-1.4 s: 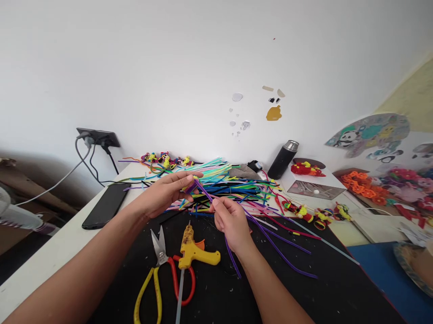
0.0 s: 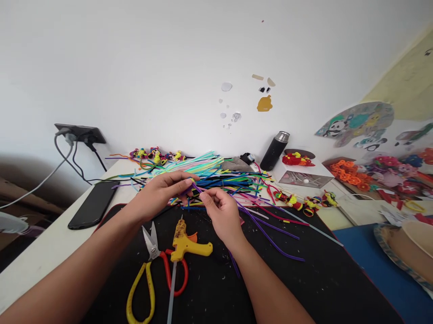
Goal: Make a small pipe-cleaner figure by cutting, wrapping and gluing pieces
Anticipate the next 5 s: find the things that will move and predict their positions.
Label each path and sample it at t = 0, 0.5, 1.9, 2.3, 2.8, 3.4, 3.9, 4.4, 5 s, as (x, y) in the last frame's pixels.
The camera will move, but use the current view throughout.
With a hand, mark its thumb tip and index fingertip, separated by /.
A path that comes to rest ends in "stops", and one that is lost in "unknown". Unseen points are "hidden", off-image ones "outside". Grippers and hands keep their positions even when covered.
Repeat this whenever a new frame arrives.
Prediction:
multicolored pipe-cleaner figure with long purple stem: (189, 189) (190, 191) (190, 198) (191, 200) stops
left hand: (196, 182)/(199, 182) (196, 182)/(201, 181) (195, 188)/(200, 187) (196, 189)/(200, 190) (196, 193)/(202, 193) (197, 193)/(201, 190) (196, 196)/(198, 191) stops

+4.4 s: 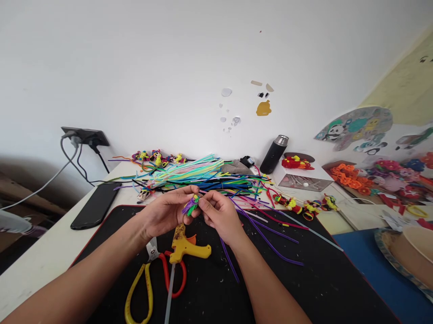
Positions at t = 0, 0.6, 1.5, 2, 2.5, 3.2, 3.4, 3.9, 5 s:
multicolored pipe-cleaner figure with long purple stem: (191, 205) (191, 204) (191, 202) (192, 200) (194, 195) (193, 194) (193, 194) (192, 190) (194, 194)
left hand: (196, 197)/(198, 193) (197, 195)/(197, 192) (199, 191)/(196, 192) (193, 184)/(197, 189) (202, 201)/(197, 187) (201, 197)/(199, 189) (201, 195)/(198, 188) (202, 190)/(197, 186) (200, 191)/(200, 190)

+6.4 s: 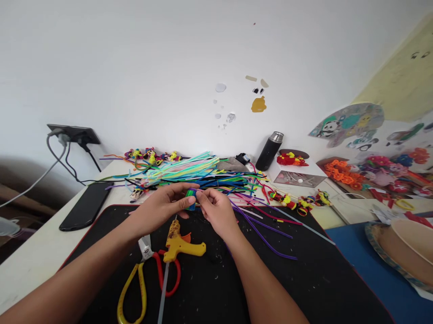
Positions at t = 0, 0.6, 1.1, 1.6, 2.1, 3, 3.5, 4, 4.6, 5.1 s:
multicolored pipe-cleaner figure with long purple stem: (191, 198) (186, 193) (182, 192) (147, 166) (141, 165) (140, 170) (149, 173) (152, 176) (155, 178) (157, 178)
yellow hot glue gun: (179, 245) (179, 245) (179, 245) (179, 245) (177, 245) (185, 231) (212, 203) (213, 184) (203, 189) (203, 189)
left hand: (200, 198)/(204, 189) (191, 192)/(195, 184) (187, 187)/(191, 182) (149, 160)/(155, 152) (142, 158)/(152, 149) (138, 163)/(155, 154) (149, 168)/(163, 159) (151, 169)/(167, 163) (158, 174)/(172, 166) (159, 173)/(173, 166)
right hand: (196, 191)/(200, 203) (192, 195)/(194, 205) (191, 196)/(186, 207) (181, 203)/(180, 210) (174, 261)/(176, 233) (183, 244)/(186, 237) (210, 198)/(202, 207) (209, 186)/(195, 197) (190, 195)/(190, 217) (190, 194)/(192, 217)

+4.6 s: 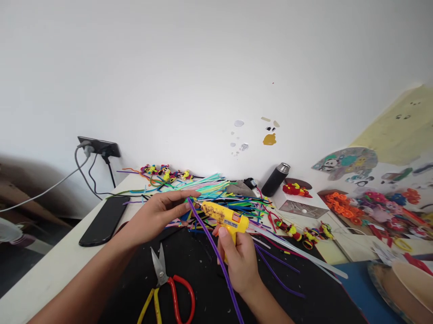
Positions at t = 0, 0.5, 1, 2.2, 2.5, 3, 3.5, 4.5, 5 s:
right hand: (220, 226)/(215, 245) (220, 225)/(216, 245) (218, 227)/(218, 249) (218, 226)/(224, 252) (218, 225)/(224, 252) (217, 227)/(224, 253) (219, 226)/(225, 251) stops

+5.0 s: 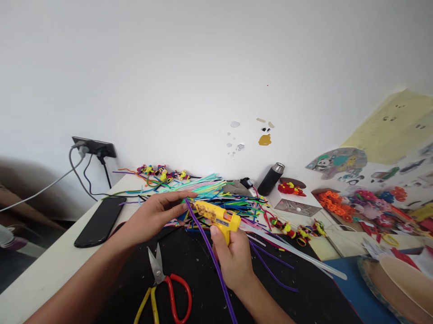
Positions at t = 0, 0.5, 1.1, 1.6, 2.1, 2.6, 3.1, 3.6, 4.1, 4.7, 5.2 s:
multicolored pipe-cleaner figure with long purple stem: (186, 207) (187, 207) (186, 206) (193, 222) (201, 238) (205, 260) (203, 316) stops
yellow hot glue gun: (221, 219) (221, 219) (225, 219) (228, 214) (230, 211) (224, 214) (218, 215) (215, 213) stops
left hand: (192, 204)/(198, 196) (192, 204)/(198, 196) (191, 203)/(196, 195) (201, 215)/(207, 209) (215, 237)/(218, 231) (223, 254)/(226, 247) (227, 245)/(217, 252) (222, 238)/(216, 247) (221, 224)/(215, 236) (222, 227)/(217, 234) (223, 231)/(213, 241)
right hand: (213, 225)/(219, 247) (213, 226)/(217, 247) (216, 224)/(214, 243) (224, 215)/(211, 221) (230, 214)/(215, 217) (225, 215)/(210, 220) (222, 218)/(208, 226) (236, 214)/(228, 212) (233, 215)/(228, 215) (236, 216)/(230, 218) (239, 214)/(234, 225)

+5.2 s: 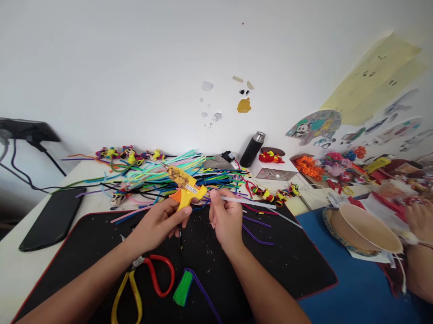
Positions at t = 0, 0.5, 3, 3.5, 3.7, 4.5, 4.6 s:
yellow hot glue gun: (188, 189) (186, 186) (188, 187) (192, 189) (202, 199) (215, 200) (215, 199)
left hand: (196, 208)/(189, 219) (185, 202)/(190, 208) (192, 201)/(183, 219) (197, 209)/(186, 225) (204, 220)/(194, 235) (197, 288)/(172, 288) (196, 299)/(175, 295)
right hand: (212, 188)/(211, 200) (204, 202)/(204, 196) (208, 197)/(206, 209) (200, 203)/(191, 209) (198, 203)/(188, 216) (215, 195)/(204, 203) (215, 194)/(204, 202)

